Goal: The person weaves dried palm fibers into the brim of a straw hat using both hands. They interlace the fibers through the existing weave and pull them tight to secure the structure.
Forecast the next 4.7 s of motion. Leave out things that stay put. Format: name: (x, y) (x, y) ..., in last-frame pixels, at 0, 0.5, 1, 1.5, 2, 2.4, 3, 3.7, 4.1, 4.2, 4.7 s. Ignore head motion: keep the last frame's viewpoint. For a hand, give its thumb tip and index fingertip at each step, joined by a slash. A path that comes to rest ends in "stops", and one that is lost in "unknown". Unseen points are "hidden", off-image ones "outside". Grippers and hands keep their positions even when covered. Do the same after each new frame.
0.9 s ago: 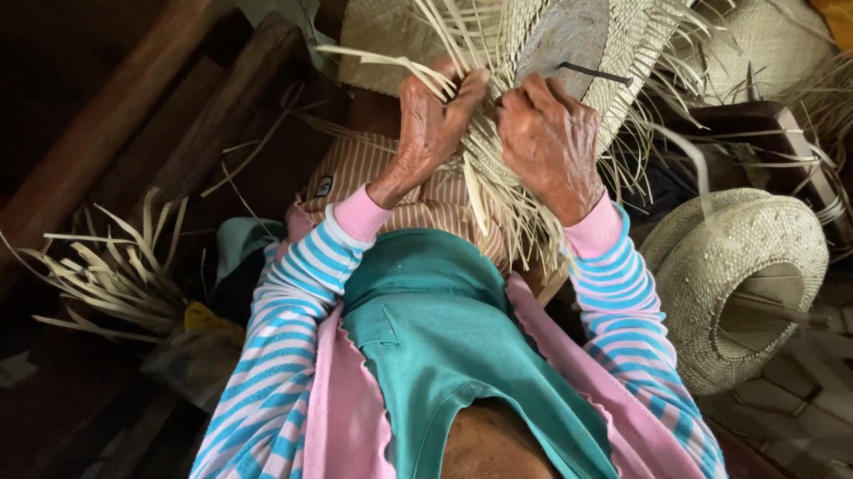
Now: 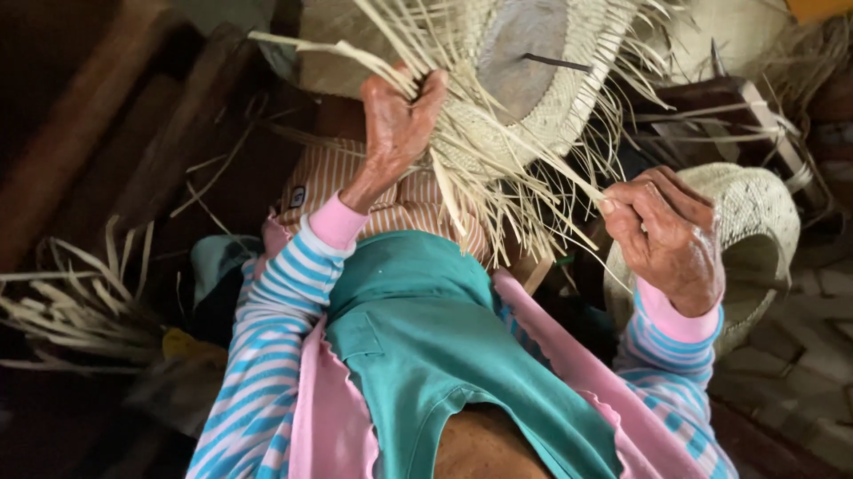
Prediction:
partly woven straw hat: (522, 64) (524, 64) (499, 57) (463, 37) (471, 26) (471, 24) (467, 23) (471, 27) (479, 31) stops
left hand: (438, 72)/(441, 90) (437, 88)/(412, 90) (420, 112)/(389, 78) (384, 143)/(386, 146) (325, 145)/(328, 148) (364, 112)/(373, 116) (364, 112)/(361, 130) (364, 112)/(368, 123) (381, 109)/(388, 114) (382, 114)/(381, 112) (377, 96)/(377, 114)
right hand: (617, 190)/(611, 203) (646, 209)/(628, 229) (788, 100)/(804, 93) (373, 138)/(379, 130) (405, 86)/(419, 97) (416, 68)/(427, 84) (401, 82)/(388, 79) (387, 105)/(392, 101) (418, 112)/(396, 97) (413, 90)/(396, 70) (395, 98)/(385, 92)

